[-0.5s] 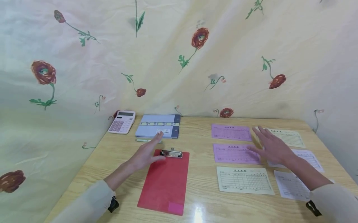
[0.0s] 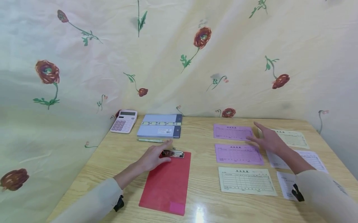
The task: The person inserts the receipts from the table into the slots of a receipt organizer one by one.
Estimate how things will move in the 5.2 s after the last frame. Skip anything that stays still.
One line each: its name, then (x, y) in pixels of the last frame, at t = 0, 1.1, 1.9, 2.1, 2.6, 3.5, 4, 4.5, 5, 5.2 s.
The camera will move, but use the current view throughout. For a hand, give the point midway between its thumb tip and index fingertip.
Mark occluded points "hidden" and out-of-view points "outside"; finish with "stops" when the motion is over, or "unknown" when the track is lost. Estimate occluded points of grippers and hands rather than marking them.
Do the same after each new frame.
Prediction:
purple paper receipt: (233, 132) (233, 132) (232, 132) (232, 131) (233, 131) (219, 128) (214, 130) (204, 146) (190, 171) (185, 175)
right hand: (256, 130) (254, 126) (253, 127) (253, 128) (253, 125) (239, 120) (235, 122) (224, 135) (209, 155) (204, 159)

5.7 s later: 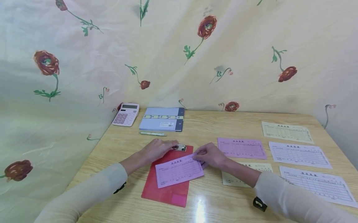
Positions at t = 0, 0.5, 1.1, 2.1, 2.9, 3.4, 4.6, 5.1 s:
purple paper receipt: (180, 171) (176, 169) (174, 165) (173, 159) (173, 157) stops
red clipboard: (165, 191) (166, 189) (167, 185) (167, 178) stops
right hand: (199, 158) (196, 157) (196, 156) (196, 154) (197, 152) (197, 152) (197, 152) (200, 149)

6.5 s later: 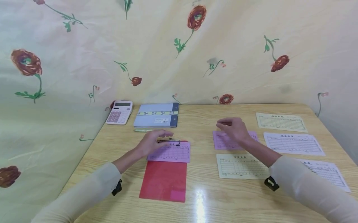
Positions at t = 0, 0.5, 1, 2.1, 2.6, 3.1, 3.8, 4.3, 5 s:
purple paper receipt: (232, 142) (232, 142) (232, 142) (237, 139) (237, 138) (235, 136) (216, 130) (196, 151) (174, 171)
right hand: (223, 124) (240, 121) (253, 126) (256, 134) (256, 133) (257, 126) (240, 122) (218, 138) (194, 157)

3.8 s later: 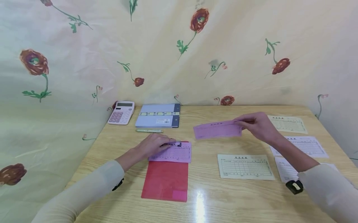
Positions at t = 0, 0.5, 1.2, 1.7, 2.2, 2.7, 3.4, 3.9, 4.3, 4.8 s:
purple paper receipt: (218, 129) (198, 151) (177, 170) (172, 167) (170, 160) (169, 157) (169, 157) (168, 155) stops
right hand: (241, 123) (219, 139) (196, 157) (191, 156) (192, 153) (191, 152) stops

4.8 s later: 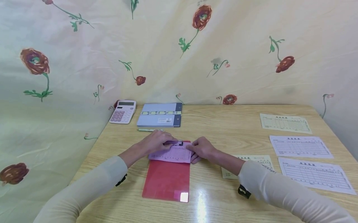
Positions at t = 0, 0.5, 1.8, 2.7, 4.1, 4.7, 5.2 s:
right hand: (193, 150) (192, 149) (192, 148) (193, 148) (199, 140) (195, 144) (196, 145)

